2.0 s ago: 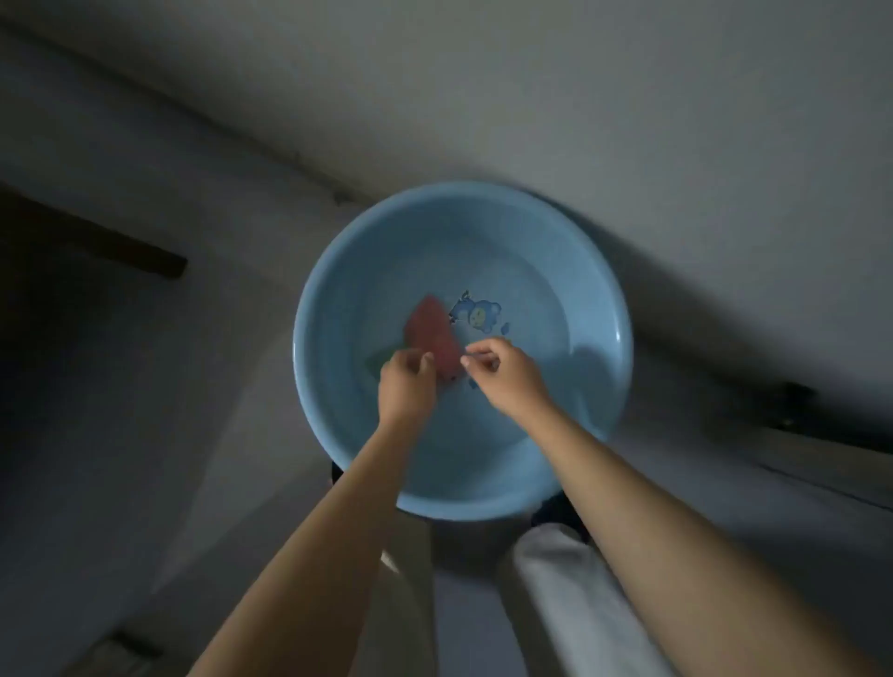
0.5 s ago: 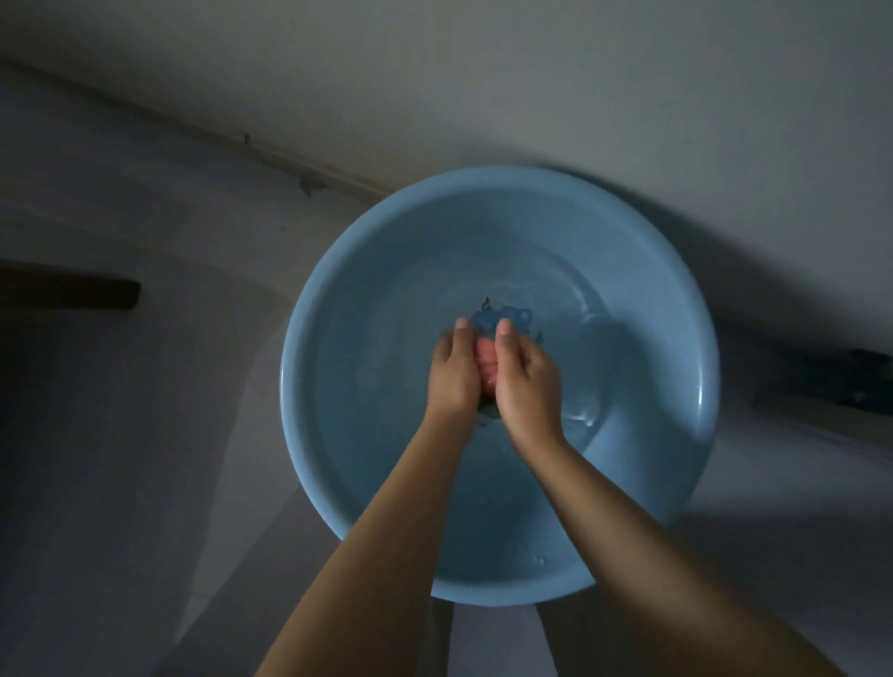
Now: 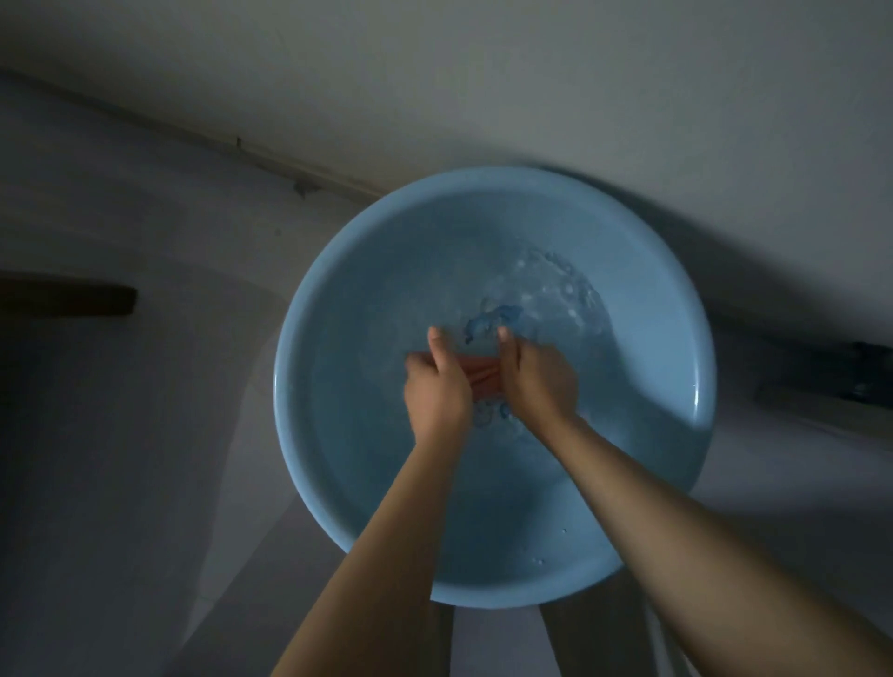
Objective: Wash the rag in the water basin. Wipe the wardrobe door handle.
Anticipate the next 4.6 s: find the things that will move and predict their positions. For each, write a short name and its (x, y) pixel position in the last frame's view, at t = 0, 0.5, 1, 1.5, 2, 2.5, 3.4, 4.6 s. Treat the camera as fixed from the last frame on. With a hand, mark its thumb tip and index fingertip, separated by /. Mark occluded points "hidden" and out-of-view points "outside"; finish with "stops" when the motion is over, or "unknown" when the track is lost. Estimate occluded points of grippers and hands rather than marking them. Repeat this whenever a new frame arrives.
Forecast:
pink and green rag: (479, 374) (496, 360) (483, 368) hidden hidden hidden (592, 362) hidden
left hand: (430, 327)/(448, 354) (471, 319)/(498, 345) (461, 328)/(458, 315) (464, 332)/(487, 317) (486, 355)/(505, 333) (462, 335)/(486, 367) (560, 287)/(562, 306) unknown
right hand: (501, 319)/(508, 351) (505, 319)/(478, 343) (493, 316)/(471, 350) (489, 323)/(467, 345) (509, 326)/(484, 369) (489, 351)/(479, 322) (639, 296)/(630, 309) unknown

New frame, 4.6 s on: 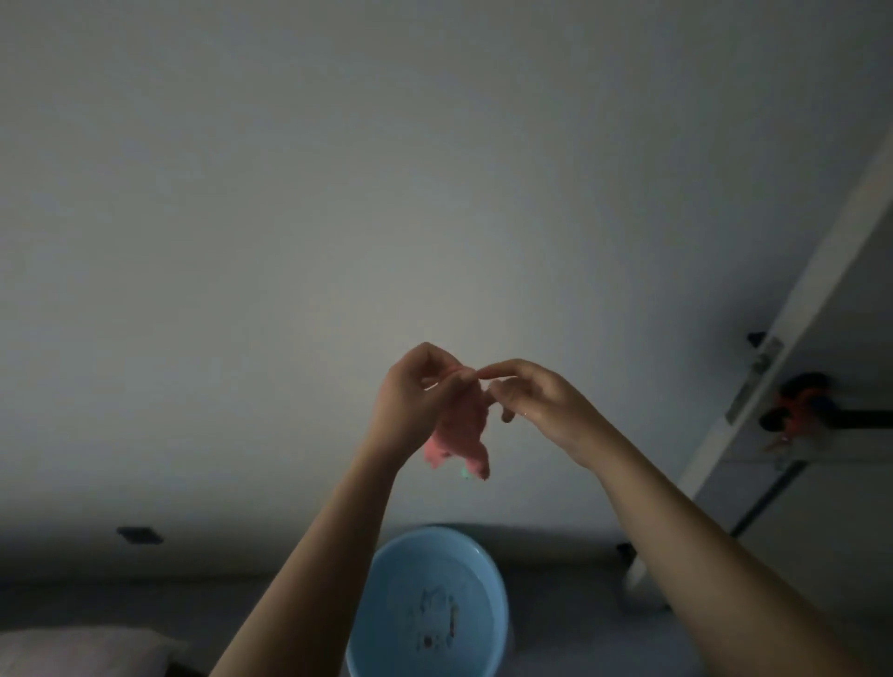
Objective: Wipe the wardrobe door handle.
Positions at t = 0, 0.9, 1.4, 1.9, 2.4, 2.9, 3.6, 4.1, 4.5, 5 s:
pink and green rag: (460, 426) outside outside outside outside outside (828, 425) (862, 437) (846, 425) (840, 427)
grey door with black lever handles: (816, 447) (816, 447) (816, 447) (816, 447) (816, 447) (816, 447) (816, 447) outside outside outside
left hand: (470, 374)/(460, 377) outside outside outside outside outside (792, 357)/(791, 358) (803, 325)/(781, 330) (791, 307)/(795, 310) (789, 311)/(799, 322)
right hand: (484, 384)/(477, 384) outside outside outside outside outside (843, 391)/(836, 396) (887, 393)/(877, 416) (871, 390)/(867, 419) (860, 387)/(852, 422)

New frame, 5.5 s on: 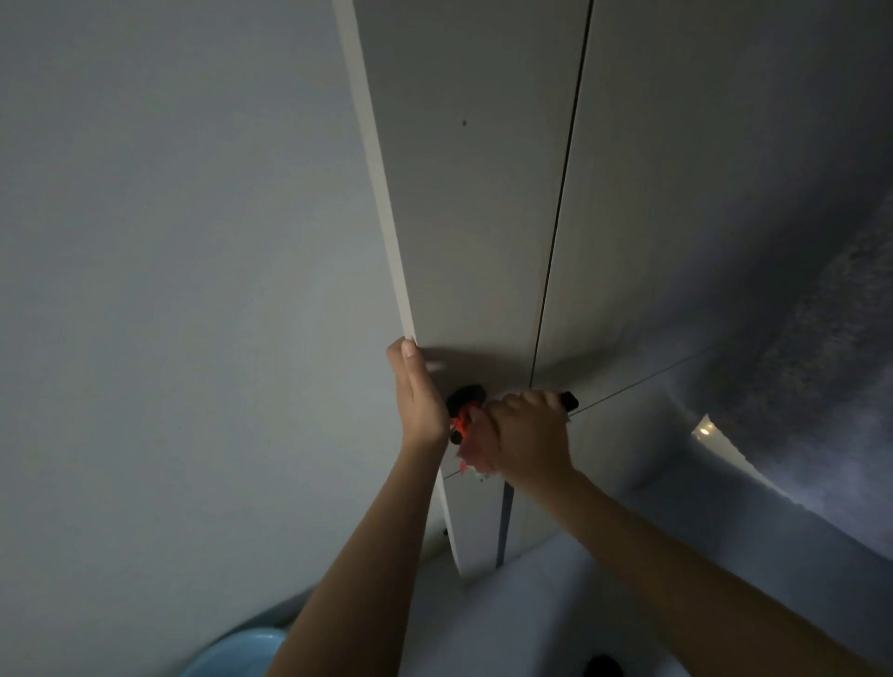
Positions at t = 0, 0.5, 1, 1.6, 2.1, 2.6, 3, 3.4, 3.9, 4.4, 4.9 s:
pink and green rag: (480, 444) (499, 434) (478, 438) (483, 449) (489, 434) (531, 429) (537, 428) (556, 417) (474, 451) (453, 458) (479, 449)
grey door with black lever handles: (579, 293) (582, 294) (576, 309) (578, 303) (588, 300) (606, 296) (620, 287) (622, 296) (608, 318) (576, 326) (579, 322)
right hand: (478, 401)/(495, 425) (510, 388)/(523, 419) (466, 396)/(490, 433) (469, 409)/(492, 428) (480, 401)/(506, 421) (533, 374)/(538, 408) (551, 368)/(543, 398) (610, 386)/(567, 402) (489, 409)/(499, 421) (470, 412)/(473, 425) (502, 407)/(509, 420)

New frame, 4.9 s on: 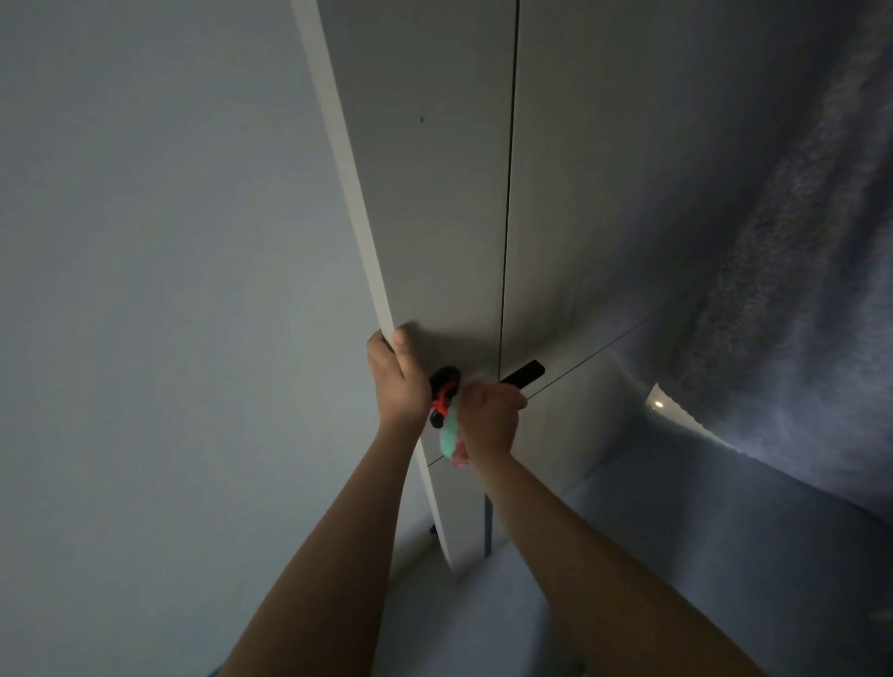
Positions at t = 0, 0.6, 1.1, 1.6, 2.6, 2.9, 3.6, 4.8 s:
pink and green rag: (460, 424) (534, 470) (802, 618) outside outside outside outside outside
grey door with black lever handles: (540, 272) (593, 301) (869, 425) outside outside outside outside outside
left hand: (396, 329)/(398, 330) (467, 392)/(456, 381) (869, 628)/(774, 565) outside outside outside outside outside
right hand: (477, 382)/(485, 394) (556, 421)/(556, 433) (814, 545)/(807, 552) outside outside outside outside outside

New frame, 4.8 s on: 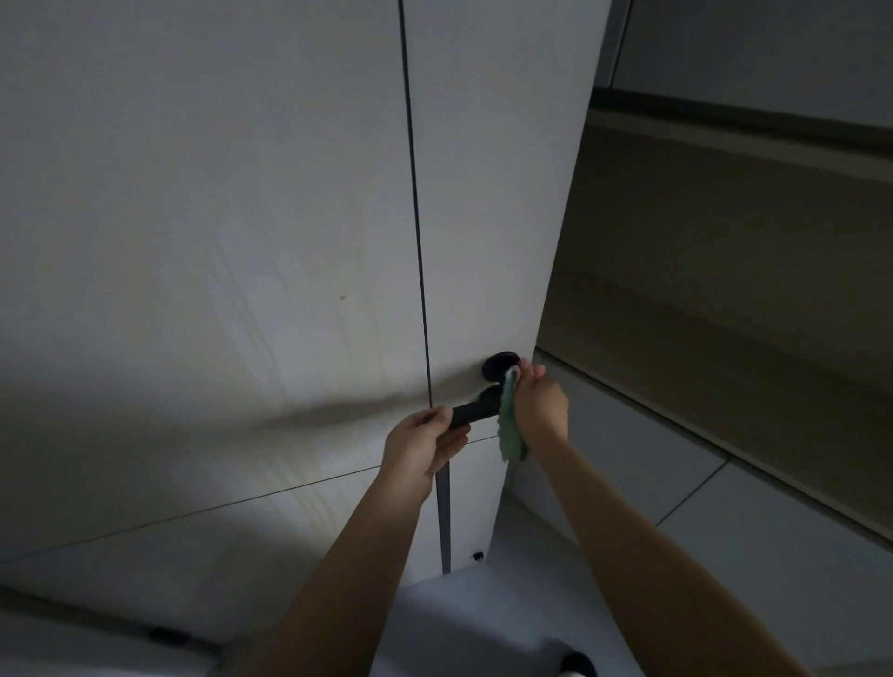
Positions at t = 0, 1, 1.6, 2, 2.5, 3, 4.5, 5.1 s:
pink and green rag: (513, 416) (503, 423) (493, 400) (499, 399) (489, 414) (536, 452) outside outside
grey door with black lever handles: (314, 307) (314, 310) (317, 312) (313, 311) (306, 311) (305, 348) outside hidden
left hand: (449, 412)/(449, 412) (447, 407)/(447, 410) (425, 405)/(441, 414) (430, 415)/(443, 418) (425, 416)/(433, 423) (428, 455)/(434, 443) outside unknown
right hand: (528, 357)/(519, 378) (503, 378)/(493, 406) (460, 401)/(465, 412) (458, 410)/(463, 412) (483, 415)/(475, 396) (528, 446)/(511, 436) outside outside

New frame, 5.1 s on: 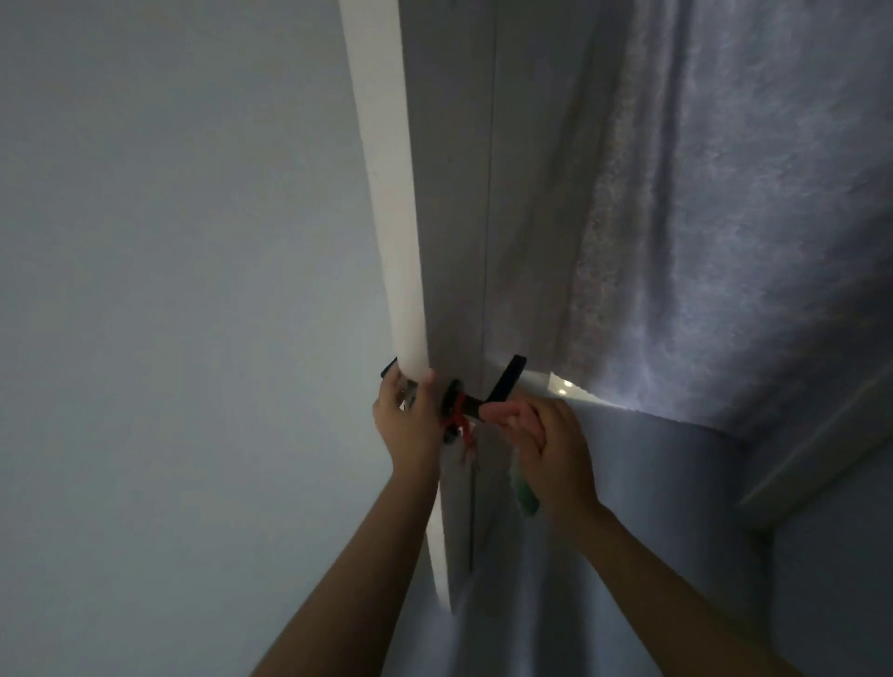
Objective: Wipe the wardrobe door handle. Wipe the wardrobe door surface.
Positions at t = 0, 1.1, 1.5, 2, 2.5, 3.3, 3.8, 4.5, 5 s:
pink and green rag: (520, 444) (462, 223) (461, 143) outside outside hidden hidden outside outside
grey door with black lever handles: (481, 279) (483, 178) (496, 100) outside stops
left hand: (432, 373)/(419, 362) (331, 273)/(315, 272) (322, 208)/(289, 217) outside outside unknown
right hand: (515, 412)/(499, 410) (489, 190)/(457, 190) (475, 98)/(450, 104) outside outside unknown

